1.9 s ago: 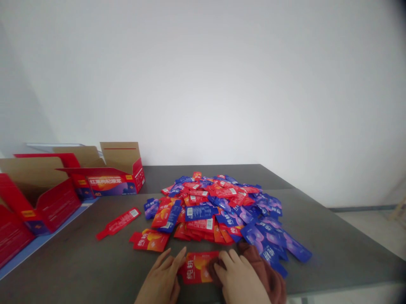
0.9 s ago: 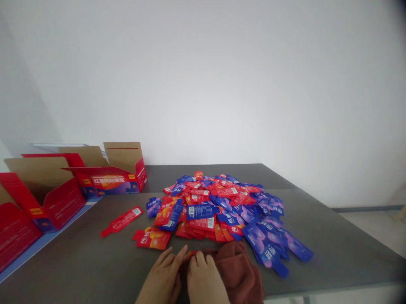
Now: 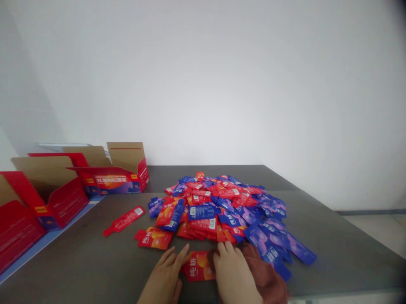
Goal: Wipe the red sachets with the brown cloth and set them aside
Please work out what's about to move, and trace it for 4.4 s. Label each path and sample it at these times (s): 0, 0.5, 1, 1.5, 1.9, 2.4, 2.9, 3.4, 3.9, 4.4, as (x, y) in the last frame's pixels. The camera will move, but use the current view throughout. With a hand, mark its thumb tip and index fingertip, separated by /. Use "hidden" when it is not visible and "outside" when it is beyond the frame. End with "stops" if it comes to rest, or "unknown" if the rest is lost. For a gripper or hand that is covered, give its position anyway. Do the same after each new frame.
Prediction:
brown cloth: (261, 273) (262, 273) (262, 274) (254, 272) (257, 271) (240, 269) (250, 270) (249, 275) (247, 274) (264, 274)
red sachet: (202, 265) (203, 265) (204, 265) (192, 271) (200, 273) (188, 264) (196, 272) (196, 268) (195, 266) (202, 264)
left hand: (171, 280)/(192, 245) (176, 275)/(192, 249) (194, 278)/(197, 261) (187, 255)/(193, 261) (172, 268)/(182, 263) (166, 278)/(185, 260) (191, 285)/(191, 265) (190, 284)/(190, 270) (182, 286)/(192, 273) (182, 282)/(193, 269)
right hand: (218, 263)/(213, 261) (220, 262)/(214, 258) (221, 267)/(212, 263) (215, 273)/(202, 262) (215, 264)/(210, 263) (191, 278)/(189, 276) (207, 271)/(202, 264) (202, 278)/(198, 274) (199, 280)/(196, 274) (219, 272)/(214, 269)

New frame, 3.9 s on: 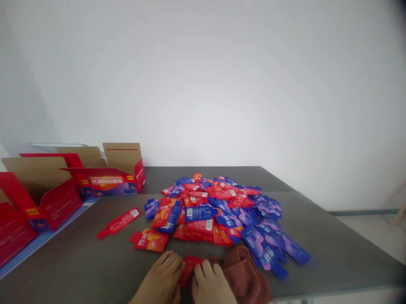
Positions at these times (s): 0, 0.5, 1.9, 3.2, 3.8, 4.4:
brown cloth: (243, 275) (260, 275) (241, 270) (245, 267) (234, 267) (250, 267)
red sachet: (192, 268) (199, 266) (195, 257) (192, 261) (194, 262) (196, 263)
left hand: (177, 288)/(188, 275) (178, 285)/(189, 271) (180, 287)/(193, 243) (181, 284)/(190, 240) (181, 283)/(190, 240) (188, 276)/(197, 247)
right hand: (195, 282)/(192, 276) (215, 273)/(211, 270) (198, 275)/(193, 273) (207, 267)/(200, 259) (190, 267)/(185, 259) (207, 267)/(204, 261)

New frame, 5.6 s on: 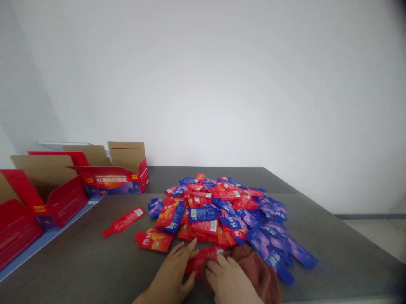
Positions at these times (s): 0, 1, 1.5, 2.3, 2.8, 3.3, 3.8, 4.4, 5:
brown cloth: (254, 271) (260, 269) (253, 271) (268, 279) (250, 272) (241, 271) (241, 272) (250, 273) (245, 272)
red sachet: (202, 259) (202, 265) (198, 265) (202, 269) (195, 267) (196, 257) (197, 261) (197, 266) (191, 266)
left hand: (188, 273)/(198, 239) (187, 278)/(197, 248) (186, 279)/(197, 247) (188, 280)/(198, 253) (188, 249)/(192, 249) (178, 274)/(190, 262) (180, 274)/(191, 264) (181, 272)/(191, 262) (181, 270)/(191, 260)
right hand: (211, 283)/(205, 273) (217, 272)/(212, 269) (209, 278)/(204, 273) (223, 274)/(217, 273) (207, 270)/(201, 262) (192, 282)/(189, 277) (195, 271)/(192, 266) (209, 272)/(204, 263) (196, 276)/(192, 267)

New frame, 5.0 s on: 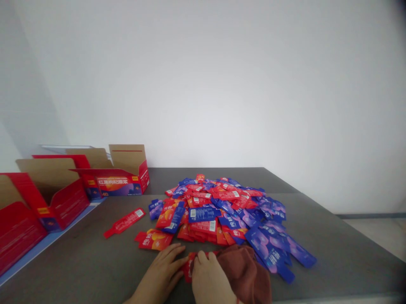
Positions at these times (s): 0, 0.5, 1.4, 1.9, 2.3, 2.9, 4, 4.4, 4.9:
brown cloth: (244, 272) (254, 271) (258, 271) (253, 269) (248, 268) (243, 270) (253, 267) (253, 269) (255, 269)
red sachet: (191, 266) (200, 263) (200, 260) (197, 260) (194, 260) (200, 255) (196, 257) (195, 257) (199, 256)
left hand: (180, 270)/(191, 260) (180, 270)/(191, 260) (186, 263)/(196, 243) (186, 262)/(189, 232) (179, 266)/(188, 233) (175, 267)/(187, 234) (189, 275)/(196, 241) (189, 270)/(197, 237) (189, 256)/(194, 263)
right hand: (195, 276)/(192, 267) (205, 274)/(202, 270) (217, 264)/(212, 260) (207, 266)/(206, 263) (204, 269)/(200, 265) (195, 281)/(192, 280) (214, 262)/(207, 253) (208, 274)/(204, 272) (221, 254)/(212, 246)

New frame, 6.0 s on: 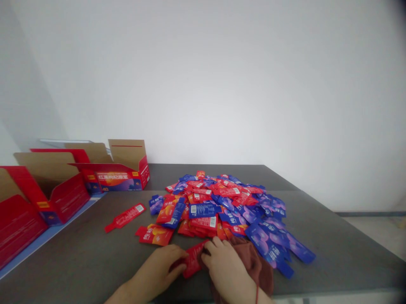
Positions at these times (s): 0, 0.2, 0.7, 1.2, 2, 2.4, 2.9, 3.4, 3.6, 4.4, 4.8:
brown cloth: (249, 263) (255, 261) (254, 264) (255, 265) (243, 258) (252, 256) (251, 251) (251, 238) (251, 235) (256, 245) (251, 242)
red sachet: (193, 259) (203, 255) (192, 250) (194, 264) (191, 258) (197, 255) (200, 249) (206, 236) (208, 232) (201, 241) (200, 239)
left hand: (183, 266)/(191, 258) (200, 270)/(208, 245) (184, 232)/(182, 228) (184, 272)/(192, 253) (188, 266)/(195, 249) (189, 266)/(194, 249) (202, 263)/(205, 233) (209, 245)/(215, 220) (207, 241)/(213, 218) (192, 252)/(201, 242) (192, 253)/(200, 243)
right hand: (206, 261)/(203, 260) (221, 248)/(214, 241) (217, 257)/(209, 256) (211, 264)/(207, 265) (200, 256)/(197, 252) (214, 249)/(209, 248) (214, 253)/(206, 240) (218, 232)/(212, 229) (217, 230)/(211, 227) (220, 242)/(214, 237) (214, 247)/(207, 243)

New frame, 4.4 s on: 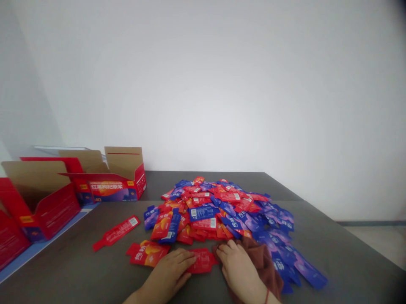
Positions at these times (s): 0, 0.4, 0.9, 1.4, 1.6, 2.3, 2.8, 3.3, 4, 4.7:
brown cloth: (259, 264) (253, 260) (251, 259) (244, 258) (244, 257) (243, 258) (245, 259) (246, 260) (250, 264) (239, 265)
red sachet: (198, 261) (197, 259) (197, 273) (196, 276) (197, 281) (198, 283) (151, 269) (106, 256) stops
red sachet: (149, 254) (149, 254) (149, 254) (149, 254) (149, 254) (149, 254) (149, 254) (149, 254) (193, 261) (185, 260)
left hand: (188, 273)/(199, 261) (189, 275)/(198, 262) (189, 281)/(204, 253) (200, 301)/(202, 250) outside/(201, 249) (190, 299)/(202, 259) unknown
right hand: (220, 260)/(213, 255) (213, 266)/(205, 261) (212, 261)/(202, 257) (208, 281)/(195, 283) (205, 275)/(193, 273) (209, 276)/(193, 277) (212, 268)/(198, 266) (210, 268)/(197, 266) (214, 262)/(199, 253) (194, 273)/(191, 267)

